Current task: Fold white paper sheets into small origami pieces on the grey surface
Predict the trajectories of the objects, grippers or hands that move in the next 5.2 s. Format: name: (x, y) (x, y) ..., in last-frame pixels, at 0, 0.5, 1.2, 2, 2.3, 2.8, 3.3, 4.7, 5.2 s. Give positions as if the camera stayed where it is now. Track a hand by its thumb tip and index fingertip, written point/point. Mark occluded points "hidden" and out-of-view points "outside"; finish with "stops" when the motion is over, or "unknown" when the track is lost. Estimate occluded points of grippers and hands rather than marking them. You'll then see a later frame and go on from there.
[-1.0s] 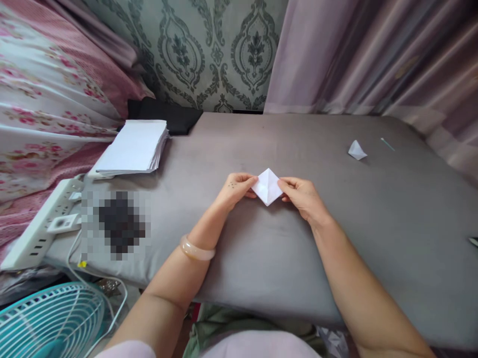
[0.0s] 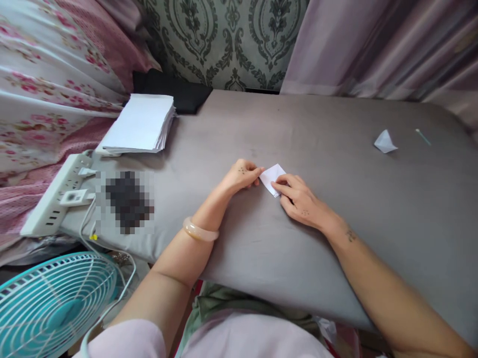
left hand: (266, 169)/(259, 182) (264, 176)/(261, 182) (263, 181)/(270, 185) (271, 186)/(271, 186) (267, 180)/(270, 182) (265, 173)/(262, 178) (267, 171)/(261, 177) (268, 172)/(258, 177) (262, 172)/(259, 177)
right hand: (284, 195)/(268, 188) (283, 198)/(268, 186) (284, 194)/(271, 190) (284, 195)/(273, 181) (287, 187)/(277, 181) (292, 175)/(290, 181) (289, 174)/(292, 181) (294, 179)/(283, 174) (278, 184)/(274, 173)

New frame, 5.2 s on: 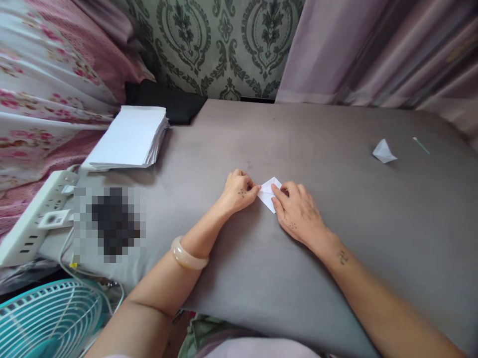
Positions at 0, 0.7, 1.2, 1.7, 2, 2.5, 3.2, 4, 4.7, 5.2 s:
folded white origami paper: (270, 194) (270, 194) (274, 196) (280, 192) (276, 193) (275, 178) (279, 187) (273, 190) stops
left hand: (258, 186)/(255, 191) (258, 189)/(255, 189) (261, 191)/(257, 191) (270, 180)/(267, 178) (274, 177)/(269, 182) (282, 189)/(274, 178) (270, 189)/(272, 190) (264, 191)/(259, 195) (262, 190)/(256, 193) (262, 190)/(272, 186)
right hand: (274, 200)/(271, 186) (274, 189)/(272, 192) (275, 191)/(276, 172) (285, 182)/(287, 167) (285, 184)/(286, 171) (288, 181)/(285, 177) (290, 187)/(282, 185) (286, 195)/(284, 200) (285, 191)/(291, 200) (287, 189)/(291, 200)

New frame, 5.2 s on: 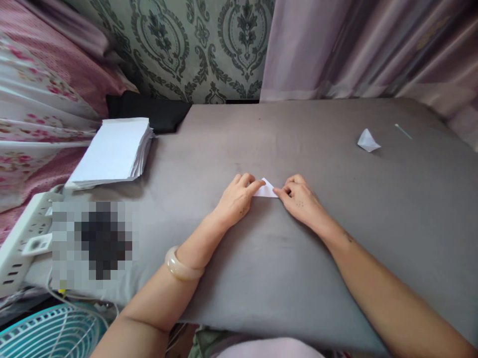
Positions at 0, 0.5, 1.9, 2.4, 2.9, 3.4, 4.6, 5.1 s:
folded white origami paper: (266, 189) (266, 189) (262, 189) (264, 189) (282, 183) (277, 201) (275, 185) (281, 194)
left hand: (252, 191)/(262, 186) (251, 192)/(265, 189) (249, 191)/(246, 191) (256, 191)/(250, 191) (272, 193)/(261, 178) (273, 195)/(269, 195) (268, 187)/(263, 185) (273, 190)/(280, 195)
right hand: (277, 187)/(282, 197) (280, 191)/(283, 198) (262, 209)/(264, 194) (272, 195)/(271, 196) (287, 185)/(284, 176) (290, 184)/(284, 183) (282, 189)/(279, 185) (288, 194)/(277, 199)

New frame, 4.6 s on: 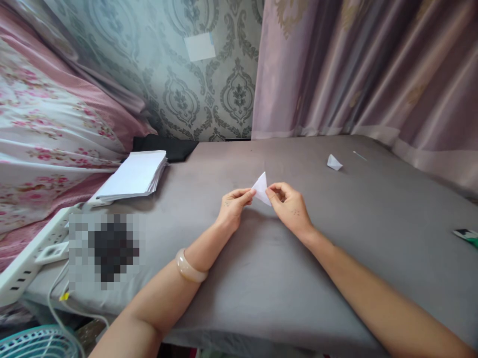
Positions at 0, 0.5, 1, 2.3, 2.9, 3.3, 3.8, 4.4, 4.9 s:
folded white origami paper: (262, 189) (266, 193) (267, 200) (255, 197) (267, 201) (265, 199) (267, 208) (267, 208) (268, 212)
left hand: (257, 191)/(254, 191) (259, 189)/(267, 196) (264, 202)/(256, 204) (254, 187)/(253, 190) (267, 206)/(260, 210) (266, 204)/(259, 208) (254, 210)/(262, 205) (262, 211)/(264, 211) (262, 208)/(261, 212)
right hand: (266, 190)/(265, 190) (270, 190)/(264, 197) (272, 193)/(269, 202) (258, 197)/(254, 198) (268, 190)/(270, 201) (269, 189)/(269, 198) (270, 198)/(269, 203) (278, 210)/(271, 212) (276, 211)/(275, 216)

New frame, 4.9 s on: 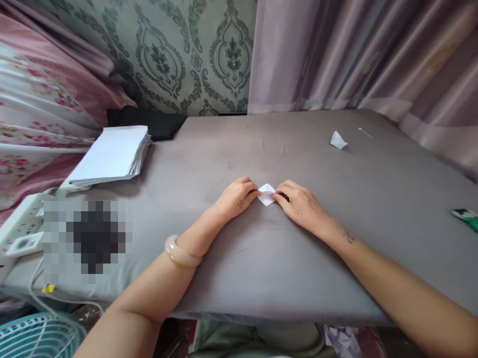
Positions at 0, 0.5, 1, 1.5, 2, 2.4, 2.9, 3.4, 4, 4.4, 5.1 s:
folded white origami paper: (267, 195) (268, 194) (267, 194) (267, 194) (272, 192) (269, 197) (268, 196) (270, 198) (273, 180) (276, 183) (267, 188)
left hand: (260, 192)/(259, 195) (257, 190)/(256, 193) (257, 190)/(254, 193) (264, 193)/(258, 192) (273, 188)/(263, 183) (278, 188)/(274, 191) (273, 184)/(270, 191) (278, 193)/(268, 194) (276, 187)/(269, 177) (266, 184)/(269, 186) (262, 192)/(263, 195)
right hand: (275, 194)/(274, 199) (277, 190)/(279, 198) (275, 190)/(282, 198) (276, 190)/(275, 191) (279, 188)/(282, 187) (279, 188)/(281, 187) (273, 193)/(274, 208) (276, 191)/(273, 189) (279, 185)/(281, 186) (280, 189)/(280, 178) (276, 195)/(272, 196)

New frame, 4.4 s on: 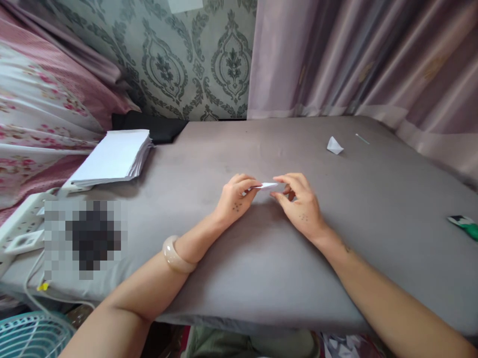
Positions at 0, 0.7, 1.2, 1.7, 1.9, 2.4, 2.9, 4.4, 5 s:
folded white origami paper: (270, 186) (262, 191) (261, 191) (261, 191) (262, 191) (269, 182) (270, 196) (265, 182) (274, 186)
left hand: (260, 187)/(263, 189) (257, 195)/(258, 198) (254, 191)/(252, 195) (257, 193)/(253, 192) (260, 194)/(254, 194) (266, 186)/(257, 172) (274, 196)/(266, 202) (264, 186)/(262, 186) (273, 191)/(270, 190)
right hand: (274, 192)/(274, 181) (271, 198)/(267, 199) (272, 191)/(272, 197) (271, 192)/(270, 192) (272, 192)/(269, 193) (271, 185)/(270, 185) (272, 190)/(274, 201) (271, 197)/(267, 180) (274, 187)/(270, 193)

